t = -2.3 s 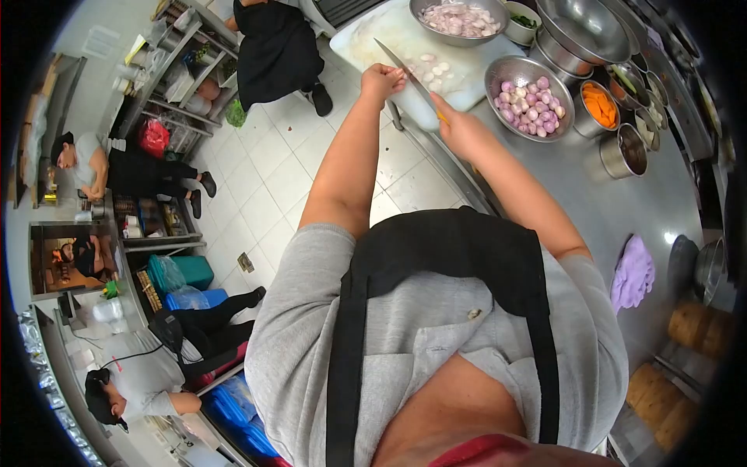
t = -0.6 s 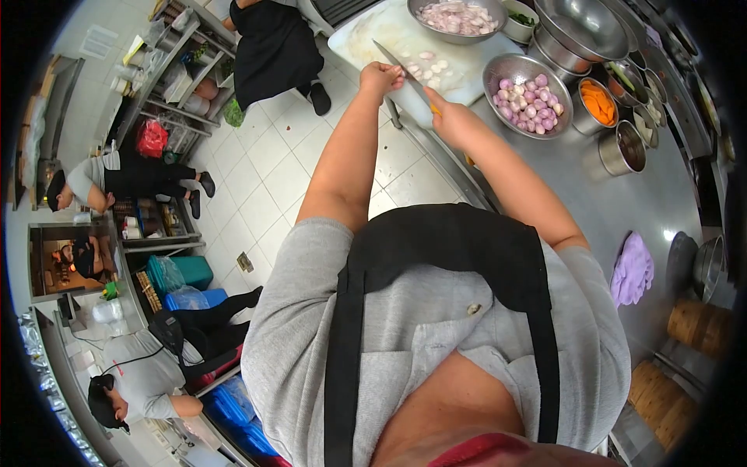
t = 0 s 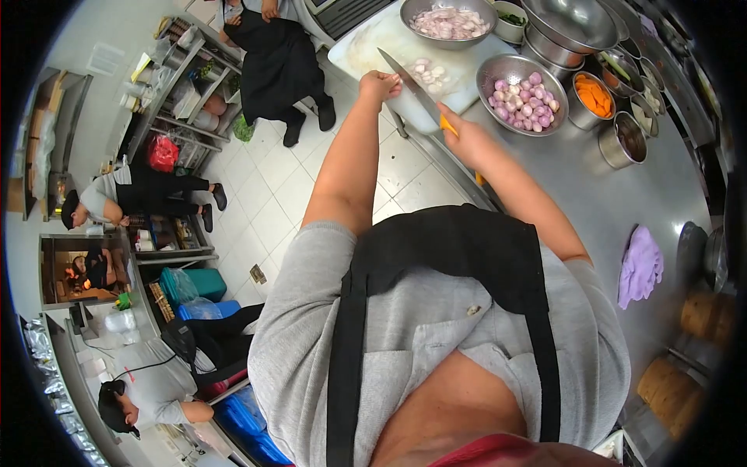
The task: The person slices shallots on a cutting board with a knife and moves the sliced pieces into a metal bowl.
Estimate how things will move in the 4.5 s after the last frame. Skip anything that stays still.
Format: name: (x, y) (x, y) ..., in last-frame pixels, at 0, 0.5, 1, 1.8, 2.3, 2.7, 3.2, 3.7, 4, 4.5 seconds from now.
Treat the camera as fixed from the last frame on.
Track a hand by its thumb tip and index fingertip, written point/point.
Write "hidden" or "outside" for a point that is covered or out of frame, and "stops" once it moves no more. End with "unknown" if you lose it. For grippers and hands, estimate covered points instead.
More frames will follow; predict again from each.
chef's knife with yellow handle: (431, 107) (433, 110) (424, 107) (421, 102) (439, 105) (446, 111) (449, 128) (448, 113) (444, 108) (449, 126)
left hand: (400, 72)/(395, 76) (399, 72)/(395, 76) (399, 72)/(395, 76) (398, 73)/(394, 77) (401, 73)/(396, 77) (397, 79)/(388, 78) (402, 82)/(386, 92) (408, 82)/(390, 87) stops
right hand: (449, 129)/(441, 99) (450, 136)/(443, 103) (438, 126)/(431, 97) (436, 123)/(428, 91) (450, 125)/(444, 97) (457, 130)/(454, 98) (463, 141)/(458, 119) (460, 132)/(455, 107) (459, 122)/(448, 99) (463, 138)/(457, 118)

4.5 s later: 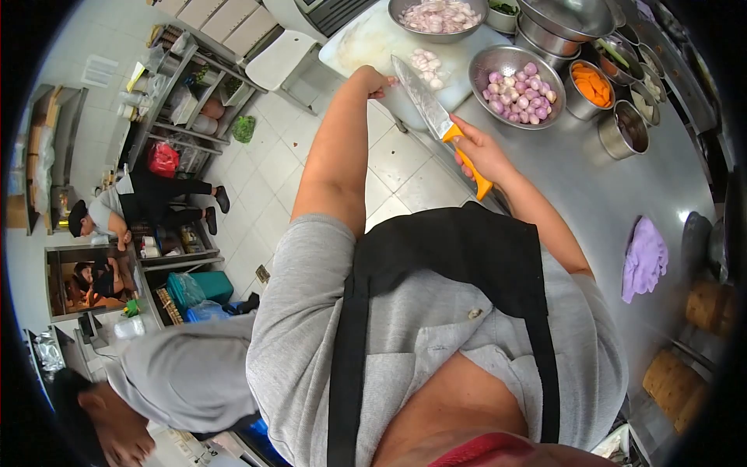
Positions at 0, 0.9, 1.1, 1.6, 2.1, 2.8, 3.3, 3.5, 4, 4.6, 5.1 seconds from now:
chef's knife with yellow handle: (442, 123) (431, 118) (430, 118) (434, 125) (451, 118) (457, 121) (455, 125) (452, 126) (459, 123) (447, 127) (448, 134)
partly cut shallot: (393, 81) (391, 82) (392, 82) (391, 79) (381, 69) stops
left hand: (398, 77)/(383, 83) (399, 80)/(380, 87) (396, 79)/(381, 85) (396, 77)/(377, 86) (387, 67)/(371, 77) (411, 90)/(408, 86) (395, 86)/(391, 84) (400, 96)/(392, 89) (412, 87)/(409, 82) (407, 84)/(408, 80) (402, 85)/(395, 81)
right hand: (457, 135)/(450, 114) (444, 129)/(439, 112) (443, 128)/(438, 111) (450, 137)/(443, 119) (467, 130)/(461, 111) (473, 132)/(465, 115) (468, 140)/(461, 119) (466, 142)/(459, 118) (475, 141)/(468, 116) (460, 143)/(452, 118) (462, 153)/(455, 124)

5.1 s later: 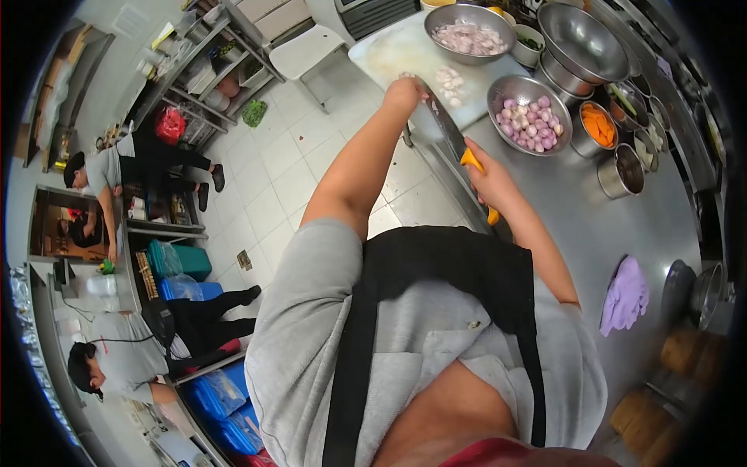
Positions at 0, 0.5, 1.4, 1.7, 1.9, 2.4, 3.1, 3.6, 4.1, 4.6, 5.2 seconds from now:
partly cut shallot: (405, 75) (405, 75) (405, 75) (405, 75) (405, 75) (405, 75) (405, 75) (410, 66) (416, 58) (408, 65) (411, 89)
left hand: (423, 95)/(417, 90) (413, 95)/(410, 93) (420, 99)/(418, 99) (420, 99)/(420, 99) (420, 96)/(420, 97) (418, 96)/(420, 99) (418, 95)/(419, 98) (427, 87)/(425, 90) (422, 51)/(412, 55) (410, 63)/(412, 57) (412, 81)/(406, 72)

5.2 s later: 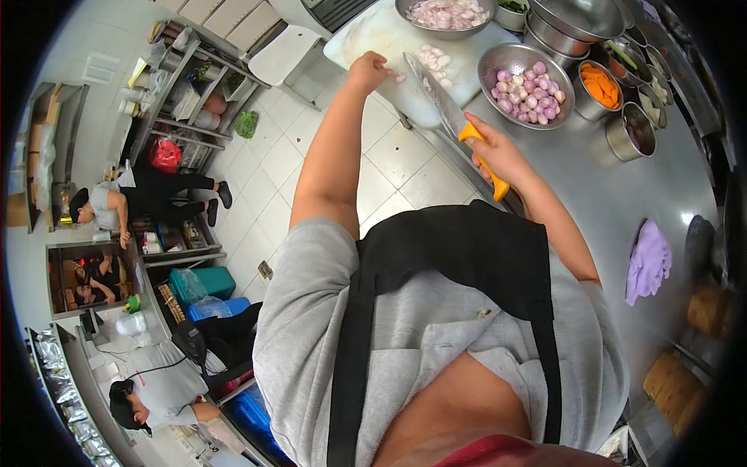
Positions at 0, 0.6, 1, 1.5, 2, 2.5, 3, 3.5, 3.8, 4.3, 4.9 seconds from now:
chef's knife with yellow handle: (456, 120) (451, 126) (437, 113) (448, 137) (447, 120) (436, 112) (448, 136) (468, 138) (463, 127) (457, 124) (451, 122)
left hand: (395, 69)/(387, 60) (403, 77)/(378, 80) (404, 78)/(381, 82) (402, 70)/(375, 82) (402, 76)/(375, 78) (403, 74)/(378, 79) (402, 72)/(377, 77) (397, 70)/(375, 71) (396, 67)/(385, 64) (386, 70)/(373, 69) (400, 75)/(380, 73)
right hand: (471, 137)/(466, 113) (465, 138)/(459, 120) (450, 126)/(446, 109) (465, 149)/(457, 128) (461, 134)/(457, 115) (450, 125)/(446, 108) (465, 149)/(457, 129) (485, 158)/(480, 136) (477, 146)/(473, 122) (473, 140)/(463, 115) (468, 134)/(462, 116)

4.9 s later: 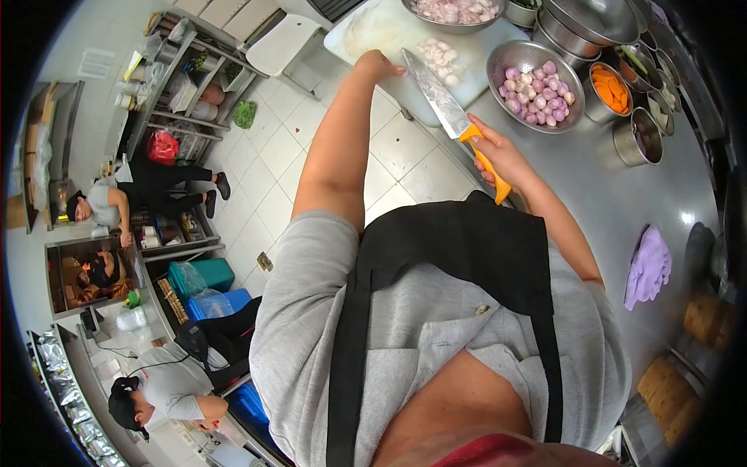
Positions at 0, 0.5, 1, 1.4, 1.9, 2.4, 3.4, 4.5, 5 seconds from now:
chef's knife with yellow handle: (458, 121) (450, 113) (446, 110) (468, 137) (456, 120) (454, 118) (483, 131) (504, 128) (455, 101)
pile of shallot slices: (441, 61) (441, 61) (441, 61) (441, 61) (441, 61) (441, 61) (441, 61) (441, 61) (423, 70)
left hand: (404, 70)/(383, 67) (406, 72)/(384, 65) (406, 72)/(381, 66) (406, 70)/(382, 71) (405, 71)/(382, 70) (404, 70)/(384, 69) (404, 57)/(390, 57) (410, 51)/(413, 44) (392, 33)/(395, 34)
right hand: (475, 135)/(469, 116) (465, 126)/(460, 107) (462, 123)/(454, 104) (487, 153)/(479, 130) (470, 136)/(465, 115) (468, 133)/(463, 112) (497, 149)/(491, 123) (534, 181)/(537, 144) (485, 150)/(483, 114)

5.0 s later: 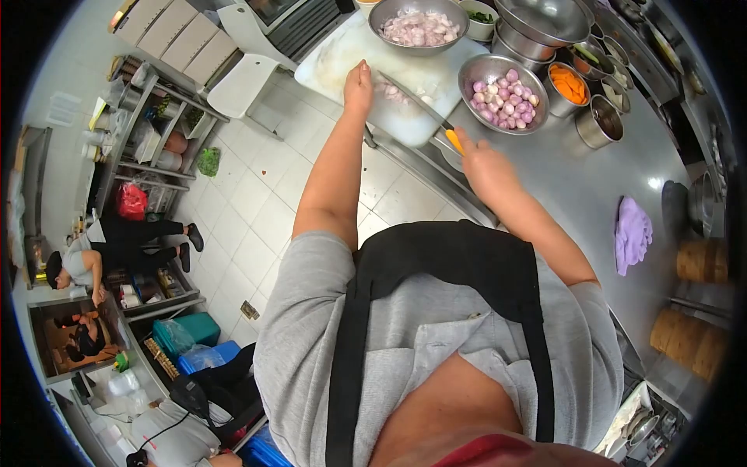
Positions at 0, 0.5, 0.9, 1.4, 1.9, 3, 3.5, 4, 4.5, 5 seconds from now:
chef's knife with yellow handle: (437, 118) (438, 136) (446, 145) (407, 128) (419, 99) (574, 111) (577, 104) (480, 119) (448, 136) (445, 136)
pile of shallot slices: (399, 93) (404, 102) (397, 85) (388, 62) (378, 39) (437, 16) hidden hidden hidden hidden
whole peeled shallot: hidden hidden hidden hidden hidden hidden hidden (392, 76) (392, 99) (389, 101)
left hand: (365, 61)/(365, 61) (390, 72)/(383, 65) (414, 81)/(388, 69) (403, 77)/(376, 63) (378, 36)/(370, 31) (459, 12)/outside (483, 76)/(492, 65) (387, 76)/(386, 65) (397, 93)/(390, 91) (392, 91)/(388, 94)
right hand: (470, 159)/(463, 126) (462, 180)/(463, 149) (461, 174)/(461, 153) (422, 152)/(424, 130) (443, 132)/(433, 107) (593, 159)/(590, 128) (593, 150)/(582, 121) (497, 148)/(489, 125) (466, 162)/(459, 131) (474, 175)/(462, 142)

